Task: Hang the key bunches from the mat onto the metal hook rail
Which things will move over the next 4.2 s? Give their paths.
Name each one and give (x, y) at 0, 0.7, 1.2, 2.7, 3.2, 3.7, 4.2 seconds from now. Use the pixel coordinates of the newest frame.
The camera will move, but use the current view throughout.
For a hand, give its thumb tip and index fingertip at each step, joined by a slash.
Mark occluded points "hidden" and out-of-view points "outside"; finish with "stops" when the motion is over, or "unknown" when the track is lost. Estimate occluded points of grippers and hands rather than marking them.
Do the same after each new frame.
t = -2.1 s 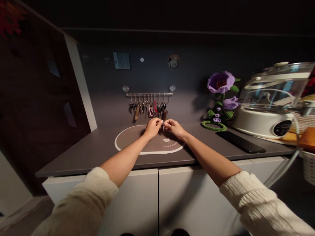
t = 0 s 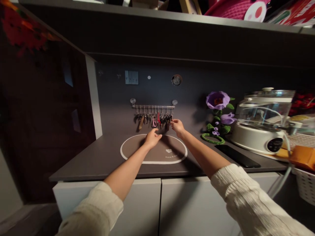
key bunch with tan strap: (141, 122) (141, 122) (141, 122) hidden hidden (136, 141) hidden
key bunch with pink carabiner: (154, 121) (154, 121) (154, 121) (154, 112) (152, 113) (141, 141) (139, 142)
key bunch with red tag: (158, 119) (158, 119) (158, 119) hidden hidden (144, 144) (143, 146)
dark metal key bunch: (162, 121) (162, 121) (162, 121) hidden hidden (158, 140) (158, 142)
key bunch with dark brown fob: (167, 122) (167, 122) (167, 122) hidden hidden (163, 143) (166, 143)
left hand: (161, 135)/(159, 130) (144, 151)/(133, 129) (141, 133)/(131, 124) unknown
right hand: (170, 123)/(171, 121) (157, 148)/(166, 128) (165, 128)/(172, 120) (168, 111)/(170, 113) (163, 109)/(166, 109) (161, 133)/(162, 135) (170, 138)/(170, 138)

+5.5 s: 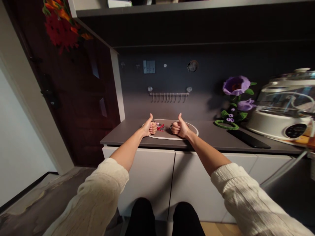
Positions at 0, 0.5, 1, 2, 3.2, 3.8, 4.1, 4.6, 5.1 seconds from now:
key bunch with tan strap: hidden hidden hidden hidden (149, 121) (150, 120) (150, 120) (152, 117) (153, 106)
left hand: (150, 113)/(150, 125) (153, 109)/(151, 113) (149, 118)/(150, 118) (149, 122)/(150, 122) (153, 113)/(152, 114) (153, 112)/(152, 113) (153, 112)/(152, 113) (148, 113)/(149, 115) (147, 113)/(148, 115)
right hand: (180, 113)/(180, 126) (163, 108)/(162, 115) (157, 117)/(155, 117) (155, 120)/(154, 121) (155, 117)/(153, 115) (155, 114)/(154, 115) (155, 113)/(155, 114) (157, 111)/(158, 111) (158, 100)/(157, 101)

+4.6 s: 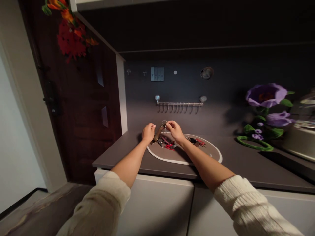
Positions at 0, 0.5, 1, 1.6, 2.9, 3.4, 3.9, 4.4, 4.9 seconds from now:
key bunch with tan strap: (160, 131) (161, 117) (157, 116) hidden (158, 119) stops
key bunch with black-headed key: hidden hidden hidden hidden (153, 140) (154, 140) (156, 137) (157, 136) (158, 136)
left hand: (155, 125)/(155, 127) (154, 126)/(154, 128) (154, 126)/(154, 129) (153, 126)/(154, 128) (154, 137)/(154, 138) (154, 136)/(153, 138) (156, 131)/(155, 133) (158, 129)/(157, 131) (159, 129)/(158, 131)
right hand: (166, 123)/(166, 124) (166, 111)/(166, 112) (162, 108)/(162, 108) unknown

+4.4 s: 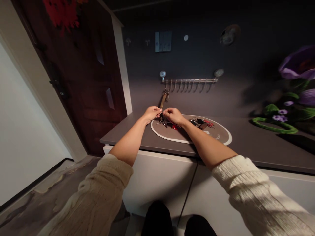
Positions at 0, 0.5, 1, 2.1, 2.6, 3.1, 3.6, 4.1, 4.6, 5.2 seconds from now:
key bunch with black-headed key: (162, 117) (164, 117) (168, 110) (170, 94) stops
left hand: (163, 110)/(162, 112) (165, 110)/(163, 112) (163, 111)/(163, 113) (162, 110)/(163, 113) (161, 110)/(163, 113) (161, 110)/(163, 113) (162, 116)/(164, 116) (162, 120)/(165, 119) (163, 117)/(163, 120) (162, 112)/(164, 115)
right hand: (163, 113)/(163, 115) (165, 111)/(165, 113) (170, 107)/(170, 108) (174, 88)/(172, 88) (173, 90)/(172, 90) (173, 96)/(172, 96) (171, 110)/(169, 111) (168, 115)/(167, 116) stops

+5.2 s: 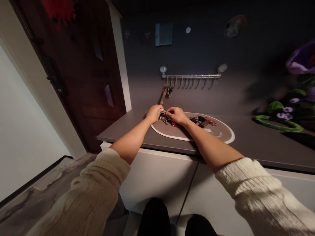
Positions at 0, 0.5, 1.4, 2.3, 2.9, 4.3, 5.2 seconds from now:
dark and silver key bunch: (163, 117) (164, 115) (166, 111) (172, 98) (175, 89) stops
left hand: (162, 109)/(164, 112) (162, 106)/(164, 108) (164, 106)/(165, 107) (165, 109)/(166, 112) (165, 108)/(166, 112) (162, 109)/(164, 112) (165, 120)/(166, 119)
right hand: (167, 113)/(166, 114) (167, 110)/(165, 111) (169, 107)/(169, 108) unknown

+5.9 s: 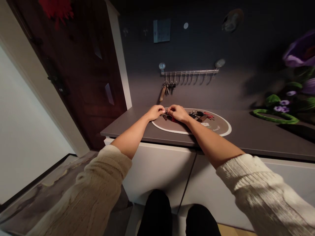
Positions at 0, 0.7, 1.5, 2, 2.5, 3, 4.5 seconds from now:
small silver key bunch: (166, 115) (166, 110) (168, 110) (174, 102) (181, 87) (182, 86) (180, 87)
right hand: (169, 112)/(167, 112) (168, 109)/(167, 110) (169, 106)/(171, 107) (176, 98)/(176, 101) (185, 80)/(184, 82) (185, 79)/(184, 79) (176, 107)/(175, 107)

